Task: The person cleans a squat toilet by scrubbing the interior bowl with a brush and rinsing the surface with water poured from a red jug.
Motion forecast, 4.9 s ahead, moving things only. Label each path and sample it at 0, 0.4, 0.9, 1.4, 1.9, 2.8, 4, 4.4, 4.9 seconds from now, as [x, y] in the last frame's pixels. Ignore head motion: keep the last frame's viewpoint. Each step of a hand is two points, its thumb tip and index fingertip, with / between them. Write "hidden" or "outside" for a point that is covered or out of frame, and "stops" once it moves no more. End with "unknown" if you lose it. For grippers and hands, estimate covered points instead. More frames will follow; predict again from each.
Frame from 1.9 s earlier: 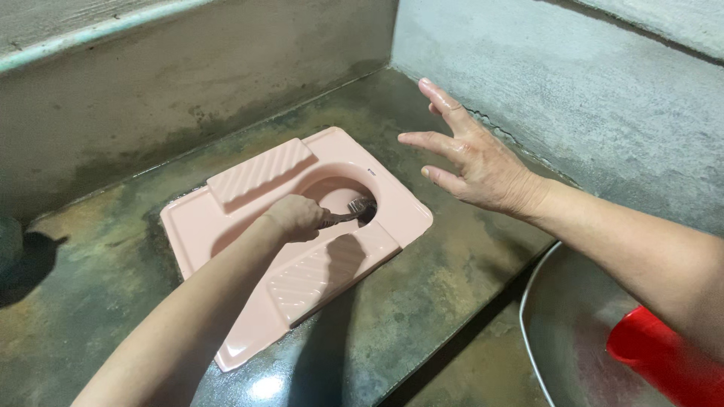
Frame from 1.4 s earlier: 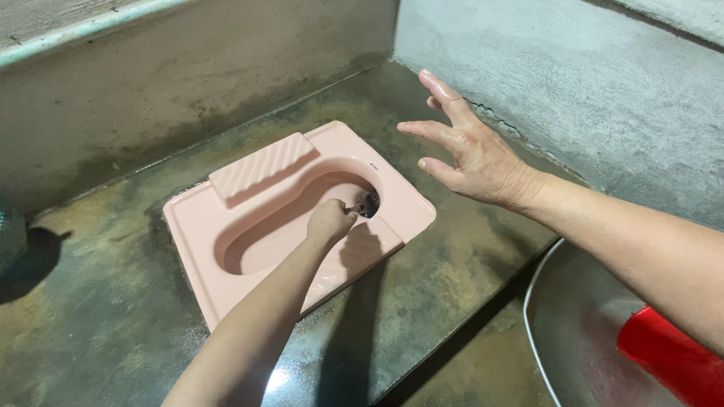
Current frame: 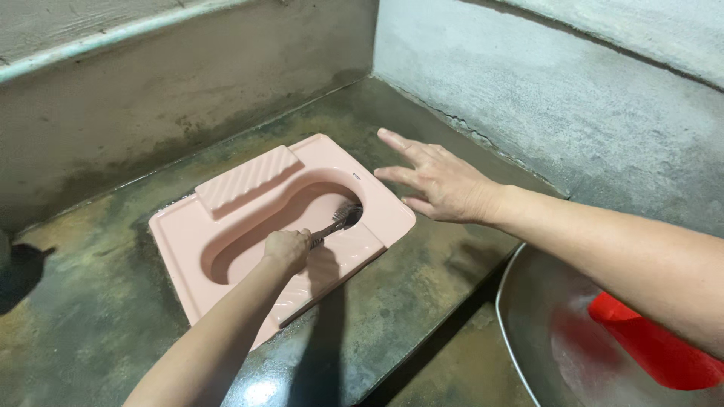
dark toilet brush: [327, 231] [321, 227] [325, 211] [344, 225] [328, 205] [331, 219] [301, 231] [331, 224] [300, 222]
left hand: [300, 251]/[300, 241] [289, 246]/[289, 237] [295, 228]/[295, 222] [329, 238]/[324, 240] [302, 215]/[302, 211] [302, 231]/[311, 227] [240, 253]/[268, 229] [304, 250]/[305, 230] [283, 242]/[289, 242]
right hand: [406, 204]/[377, 171] [400, 203]/[368, 168] [419, 206]/[389, 183] [409, 198]/[379, 172] [404, 200]/[378, 177] [404, 205]/[375, 179] [413, 191]/[384, 167] [412, 184]/[388, 159] [417, 184]/[395, 158]

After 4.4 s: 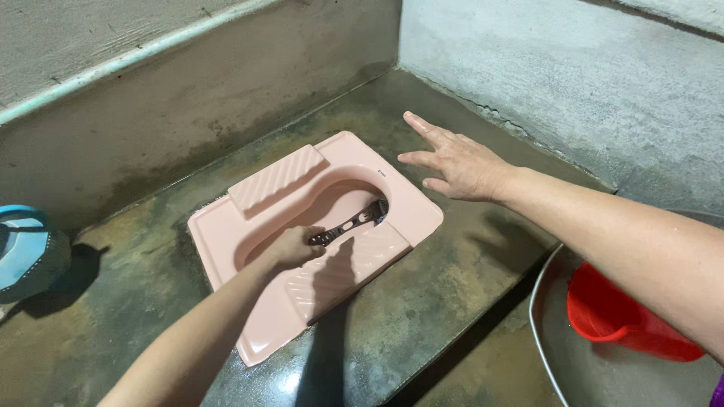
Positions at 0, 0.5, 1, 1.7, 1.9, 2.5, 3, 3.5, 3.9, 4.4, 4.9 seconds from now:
dark toilet brush: [347, 225] [316, 223] [352, 219] [325, 216] [331, 215] [351, 232] [319, 235] [345, 230] [324, 221] [342, 219] [348, 225]
red plastic jug: [626, 317] [626, 317] [626, 317] [626, 317] [626, 317] [626, 317] [626, 317] [626, 317] [626, 317] [626, 317] outside
left hand: [321, 251]/[322, 231] [300, 243]/[306, 243] [343, 239]/[339, 227] [309, 236]/[312, 232] [318, 233]/[320, 230] [334, 255]/[334, 243] [264, 270]/[270, 241] [317, 259]/[316, 244] [306, 245]/[310, 244] [329, 246]/[326, 237] [332, 254]/[326, 243]
right hand: [428, 186]/[403, 160] [434, 186]/[410, 159] [424, 184]/[400, 158] [431, 184]/[408, 159] [426, 189]/[403, 164] [427, 190]/[405, 166] [448, 189]/[426, 161] [454, 187]/[433, 160] [459, 190]/[436, 162] [502, 217]/[477, 189] [674, 395]/[632, 346]

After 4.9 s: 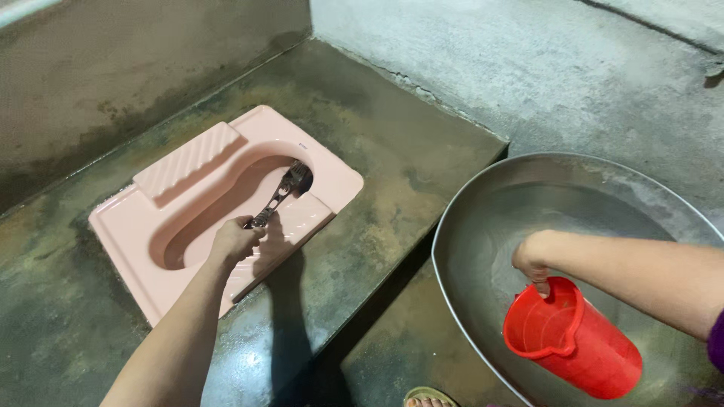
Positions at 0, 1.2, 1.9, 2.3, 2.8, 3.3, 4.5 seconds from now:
dark toilet brush: [275, 201] [272, 204] [273, 202] [276, 205] [276, 207] [259, 208] [259, 208]
red plastic jug: [571, 338] [548, 234] [532, 250] [541, 230] [438, 152] [310, 166] [568, 175]
left hand: [262, 232]/[255, 222] [256, 242]/[252, 231] [257, 241]/[253, 234] [259, 240]/[259, 239] [258, 231]/[259, 233] [256, 213]/[250, 222] [232, 214]/[213, 212]
right hand: [549, 300]/[523, 270] [515, 205]/[519, 196] [527, 232]/[519, 221] [559, 206]/[543, 208] [442, 123]/[453, 130] [302, 164]/[305, 149] [533, 184]/[528, 164]

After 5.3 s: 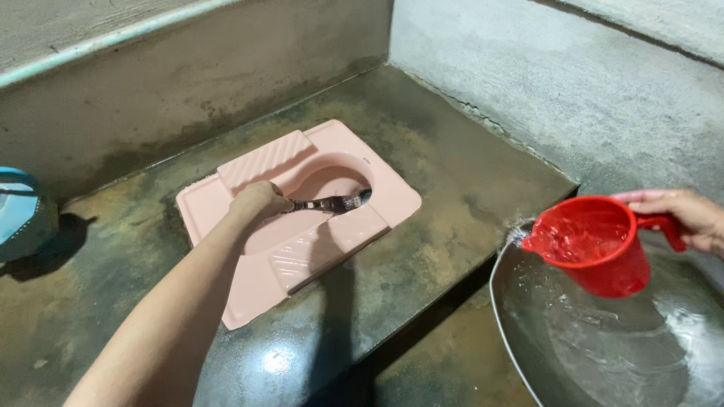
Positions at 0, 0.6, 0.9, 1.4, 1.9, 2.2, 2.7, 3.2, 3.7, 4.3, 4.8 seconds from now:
dark toilet brush: [317, 205] [297, 204] [281, 192] [291, 199] [284, 217] [276, 233] [266, 239] [267, 244] [290, 238] [300, 232] [293, 230]
red plastic jug: [595, 246] [427, 168] [381, 131] [395, 80] [622, 253] [583, 258] [560, 305] stops
left hand: [289, 209]/[279, 205] [272, 201]/[261, 203] [268, 187]/[251, 182] [279, 197]/[262, 184] [260, 223]/[247, 217] [243, 245]/[239, 234] [238, 266]/[238, 256] [261, 264]/[248, 261] [268, 255]/[267, 237] [142, 287]/[151, 257] [136, 291]/[154, 268]
right hand: [633, 205]/[616, 201] [418, 135]/[417, 132] [362, 139]/[355, 112] [402, 128]/[381, 91] [593, 226]/[571, 211] [583, 248]/[553, 228] [506, 231]/[476, 206] [324, 259]/[313, 232] [294, 249]/[295, 260] [307, 244]/[313, 250] [295, 256]/[300, 252]

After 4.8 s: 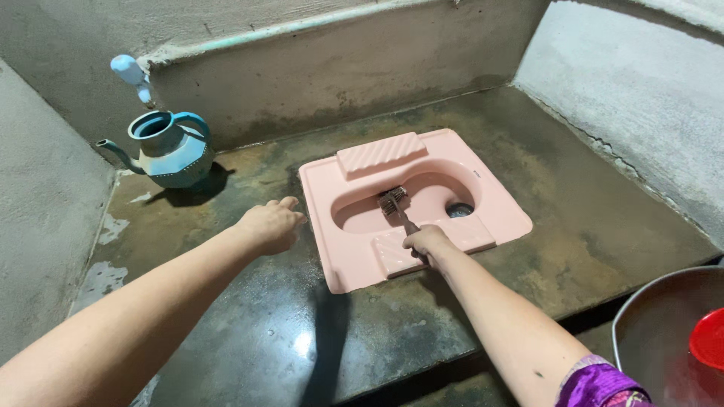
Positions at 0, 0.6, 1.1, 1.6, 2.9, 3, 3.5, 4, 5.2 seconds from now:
dark toilet brush: [406, 220] [403, 221] [407, 220] [409, 220] [415, 204] [411, 208] [390, 225] [423, 205] [393, 220]
left hand: [288, 235]/[300, 221] [286, 236]/[297, 226] [290, 235]/[295, 228] [292, 242]/[301, 229] [262, 257]/[269, 241] [262, 258]/[269, 243] [270, 255]/[273, 240] [270, 254]/[278, 236] [258, 253]/[268, 234]
right hand: [403, 245]/[408, 242] [399, 245]/[403, 245] [410, 250]/[416, 247] [404, 235]/[408, 238] [398, 225]/[404, 220] [394, 232]/[402, 224] [373, 246]/[381, 238] [409, 225]/[416, 218] [376, 246]/[383, 235]

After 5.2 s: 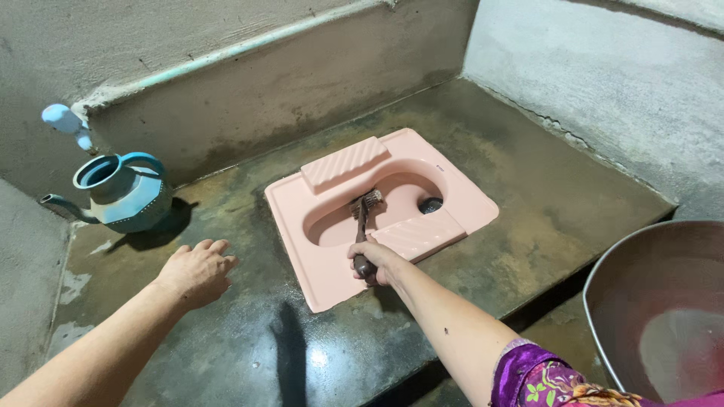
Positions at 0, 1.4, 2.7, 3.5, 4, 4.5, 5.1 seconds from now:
dark toilet brush: [362, 226] [398, 213] [337, 244] [342, 234] [371, 225] [402, 209] [391, 212]
left hand: [225, 283]/[234, 261] [224, 284]/[232, 261] [230, 280]/[235, 258] [237, 283]/[239, 262] [242, 279]/[245, 258] [248, 277]/[250, 257] [243, 273]/[250, 245]
right hand: [349, 254]/[355, 242] [394, 251]/[398, 238] [316, 295]/[340, 261] [321, 271]/[327, 268] [376, 238]/[380, 237] [419, 224]/[422, 220] [386, 249]/[395, 231]

